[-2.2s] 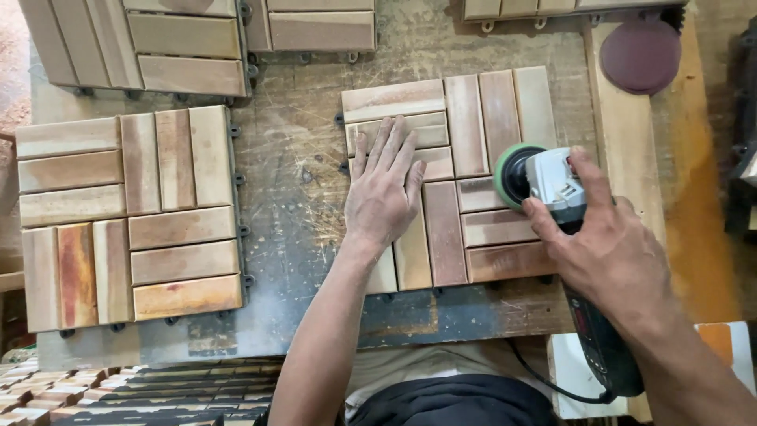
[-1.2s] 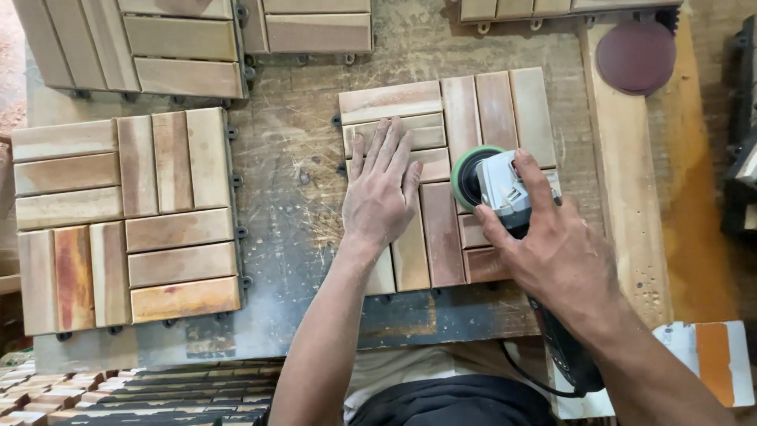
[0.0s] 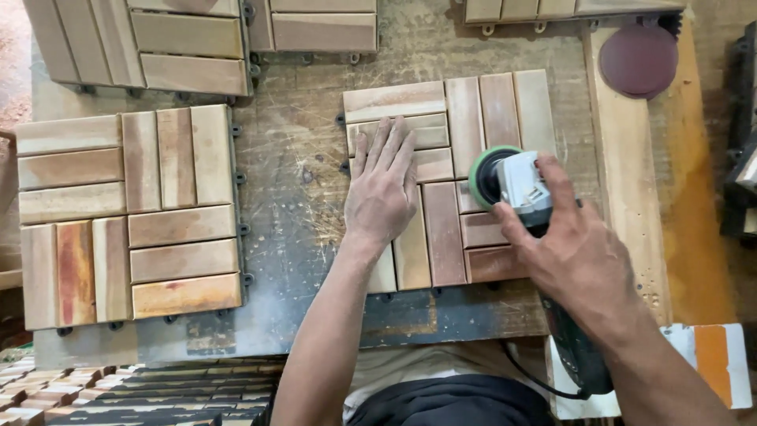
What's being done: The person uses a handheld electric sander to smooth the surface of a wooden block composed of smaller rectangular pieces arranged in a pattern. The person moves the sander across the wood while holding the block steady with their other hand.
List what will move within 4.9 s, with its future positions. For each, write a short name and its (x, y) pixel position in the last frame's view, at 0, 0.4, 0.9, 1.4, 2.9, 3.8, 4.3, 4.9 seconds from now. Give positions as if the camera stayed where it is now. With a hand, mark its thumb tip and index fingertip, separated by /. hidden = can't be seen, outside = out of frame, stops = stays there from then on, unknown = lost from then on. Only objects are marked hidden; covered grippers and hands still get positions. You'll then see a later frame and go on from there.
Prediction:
handheld electric sander with green pad: (544, 245) (597, 253) (540, 246) (584, 246) (580, 296) (623, 322) (536, 340) (545, 332)
right hand: (500, 210)/(542, 153) (563, 203)/(616, 161) (498, 209)/(540, 152) (546, 203)/(596, 156) (540, 262)/(594, 203) (588, 287)/(650, 247) (491, 339)/(510, 268) (500, 333)/(545, 251)

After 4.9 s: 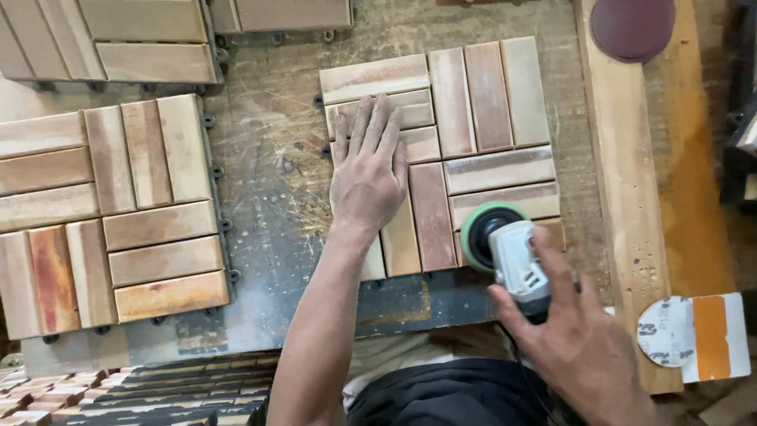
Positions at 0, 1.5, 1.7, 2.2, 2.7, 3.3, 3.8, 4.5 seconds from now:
handheld electric sander with green pad: (539, 314) (576, 305) (519, 320) (615, 303) (555, 314) (515, 317) (612, 298) (620, 298)
right hand: (494, 316)/(538, 230) (533, 280)/(590, 213) (475, 322)/(506, 237) (578, 266)/(642, 223) (510, 299)/(561, 222) (467, 313)/(504, 234) (574, 265)/(640, 212) (584, 261)/(645, 216)

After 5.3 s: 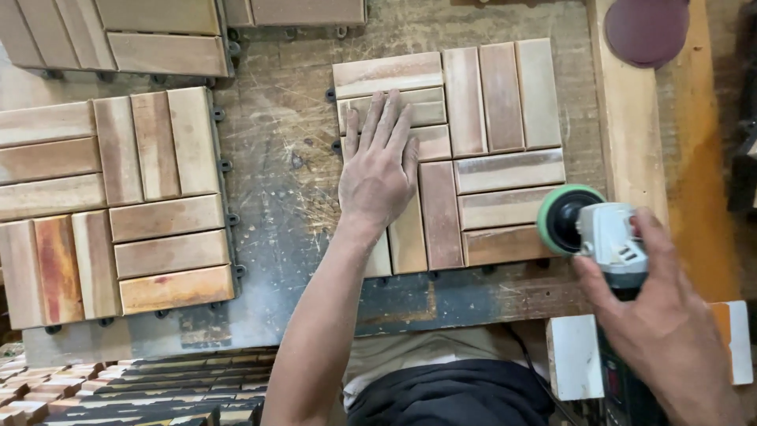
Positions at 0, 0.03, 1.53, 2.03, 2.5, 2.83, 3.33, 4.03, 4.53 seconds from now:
handheld electric sander with green pad: (622, 296) (628, 298) (492, 241) (509, 254) (499, 259) (495, 225) (482, 265) (454, 284) (469, 270)
left hand: (417, 141)/(410, 105) (417, 140)/(410, 106) (388, 185)/(368, 143) (370, 252)/(352, 206) (371, 254)/(361, 211) (368, 257)/(360, 214) (363, 259)/(355, 215) (280, 286)/(294, 216) (289, 284)/(301, 221)
right hand: (578, 267)/(640, 213) (592, 264)/(656, 216) (447, 235)/(466, 158) (469, 259)/(487, 178) (461, 270)/(467, 183) (455, 225)/(459, 145) (446, 284)/(442, 194) (423, 306)/(408, 220) (440, 294)/(428, 203)

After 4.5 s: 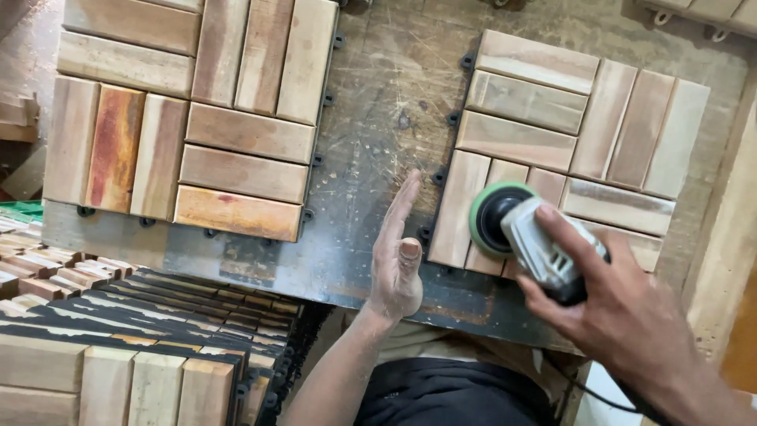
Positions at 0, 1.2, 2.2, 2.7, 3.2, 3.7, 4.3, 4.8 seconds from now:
handheld electric sander with green pad: (570, 290) (538, 221) (549, 193) (556, 220) (651, 223) (549, 194) (646, 192) (577, 158)
left hand: (410, 249)/(418, 183) (412, 255)/(408, 186) (420, 261)/(394, 180) (429, 252)/(417, 176) (486, 232)/(445, 182) (486, 232)/(442, 183) (515, 236)/(473, 173) (519, 237)/(490, 171)
right hand: (523, 303)/(543, 208) (489, 227)/(505, 138) (498, 178)/(521, 100) (511, 202)/(539, 120) (609, 181)/(656, 112) (501, 156)/(539, 90) (609, 136)/(656, 82) (532, 101)/(581, 41)

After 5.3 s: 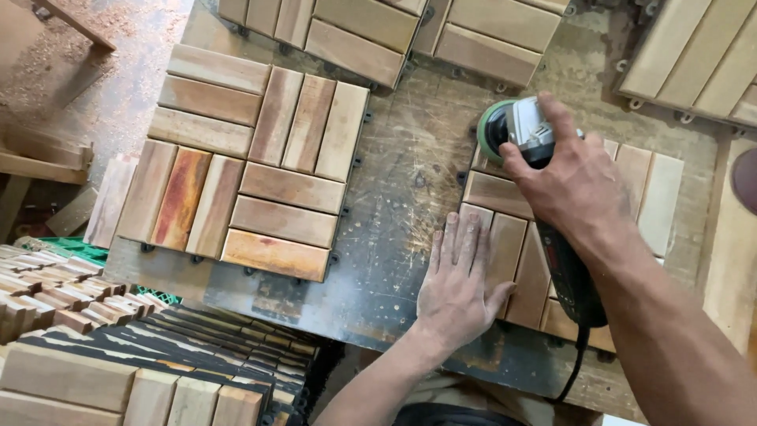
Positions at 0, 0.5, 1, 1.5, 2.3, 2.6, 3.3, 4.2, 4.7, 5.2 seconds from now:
handheld electric sander with green pad: (546, 187) (561, 191) (556, 188) (560, 197) (559, 185) (560, 197) (545, 190) (549, 185) (550, 193) (550, 197)
left hand: (514, 284)/(486, 226) (515, 284)/(489, 225) (515, 286)/(490, 228) (514, 286)/(493, 228) (517, 278)/(482, 217) (531, 227)/(445, 164) (528, 227)/(431, 160) (530, 229)/(434, 159) (526, 229)/(432, 159) (519, 227)/(435, 158)
right hand: (507, 148)/(541, 99) (512, 156)/(547, 101) (510, 156)/(542, 100) (509, 172)/(539, 112) (511, 155)/(545, 97) (512, 172)/(538, 108) (496, 167)/(522, 107) (503, 155)/(532, 99) (502, 167)/(530, 108) (504, 166)/(534, 108)

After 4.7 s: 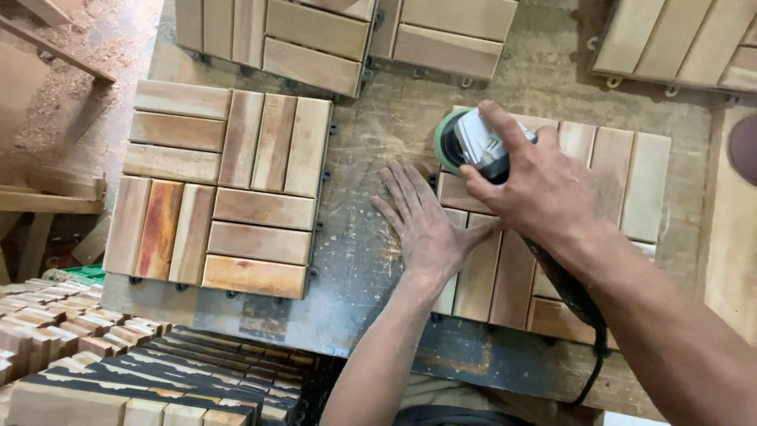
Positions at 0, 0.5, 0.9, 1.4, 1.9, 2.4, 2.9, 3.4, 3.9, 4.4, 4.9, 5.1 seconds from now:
handheld electric sander with green pad: (515, 193) (515, 197) (565, 210) (667, 232) (544, 187) (512, 176) (564, 186) (603, 193) (651, 205) (694, 214) (703, 270) (685, 275)
left hand: (507, 227)/(400, 165) (499, 225)/(404, 164) (503, 225)/(409, 164) (522, 208)/(475, 133) (457, 184)/(415, 139) (450, 183)/(412, 140) (461, 185)/(428, 138) (463, 184)/(427, 138) (482, 189)/(454, 139) (497, 191)/(471, 137) stops
right hand: (461, 171)/(486, 105) (463, 169)/(491, 105) (514, 173)/(550, 115) (630, 173)/(688, 129) (494, 138)/(538, 89) (462, 135)/(502, 79) (516, 136)/(558, 91) (560, 137)/(610, 88) (617, 147)/(674, 99) (667, 149)/(729, 109) (676, 203)/(738, 162) (656, 210)/(714, 165)

